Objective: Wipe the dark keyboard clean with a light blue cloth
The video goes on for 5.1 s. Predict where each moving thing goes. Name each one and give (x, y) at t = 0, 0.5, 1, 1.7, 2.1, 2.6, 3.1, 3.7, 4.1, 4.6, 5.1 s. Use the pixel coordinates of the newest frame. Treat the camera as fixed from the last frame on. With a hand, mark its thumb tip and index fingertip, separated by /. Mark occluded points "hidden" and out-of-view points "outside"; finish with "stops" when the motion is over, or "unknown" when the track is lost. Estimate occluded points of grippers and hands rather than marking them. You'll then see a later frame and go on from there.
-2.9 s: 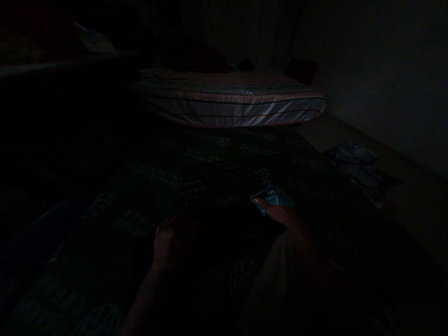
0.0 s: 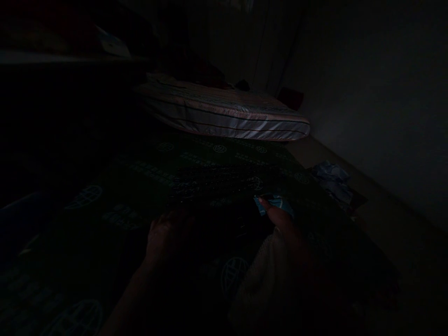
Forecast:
light blue cloth: (270, 203) (272, 206) (275, 208) (275, 211) (273, 211) (273, 212) (274, 214) (268, 213) stops

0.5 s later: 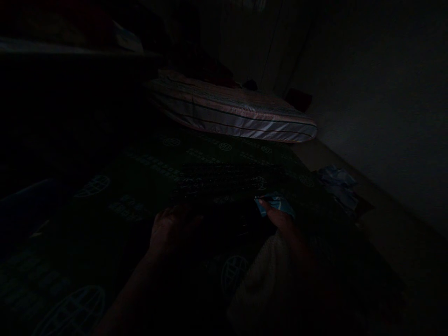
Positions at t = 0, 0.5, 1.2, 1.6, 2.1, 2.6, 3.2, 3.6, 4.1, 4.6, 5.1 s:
light blue cloth: (275, 206) (278, 209) (279, 212) (276, 212) (276, 213) (277, 215) (271, 213) (270, 213) (272, 216) (269, 214) (264, 216)
right hand: (260, 199)/(262, 202) (262, 202)/(266, 201) (263, 206)/(269, 206) (260, 207)/(267, 203) (261, 211)/(268, 211) (260, 213)/(266, 211) (254, 211)/(258, 209) (253, 210)/(256, 209) (254, 211)/(260, 208) (253, 211)/(256, 211) (246, 215)/(248, 218)

